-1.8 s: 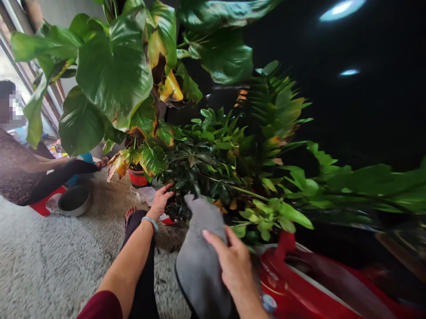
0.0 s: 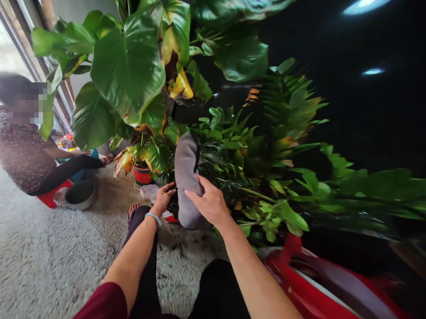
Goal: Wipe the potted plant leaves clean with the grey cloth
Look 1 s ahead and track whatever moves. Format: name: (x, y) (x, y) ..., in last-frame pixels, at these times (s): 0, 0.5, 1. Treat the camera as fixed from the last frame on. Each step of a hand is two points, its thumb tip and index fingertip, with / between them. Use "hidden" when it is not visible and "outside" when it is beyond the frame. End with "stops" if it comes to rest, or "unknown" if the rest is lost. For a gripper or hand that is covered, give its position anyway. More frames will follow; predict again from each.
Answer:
grey cloth: (188, 182) (185, 191) (221, 208)
right hand: (190, 195)/(190, 180) (185, 198)/(185, 186) (220, 205)/(224, 199)

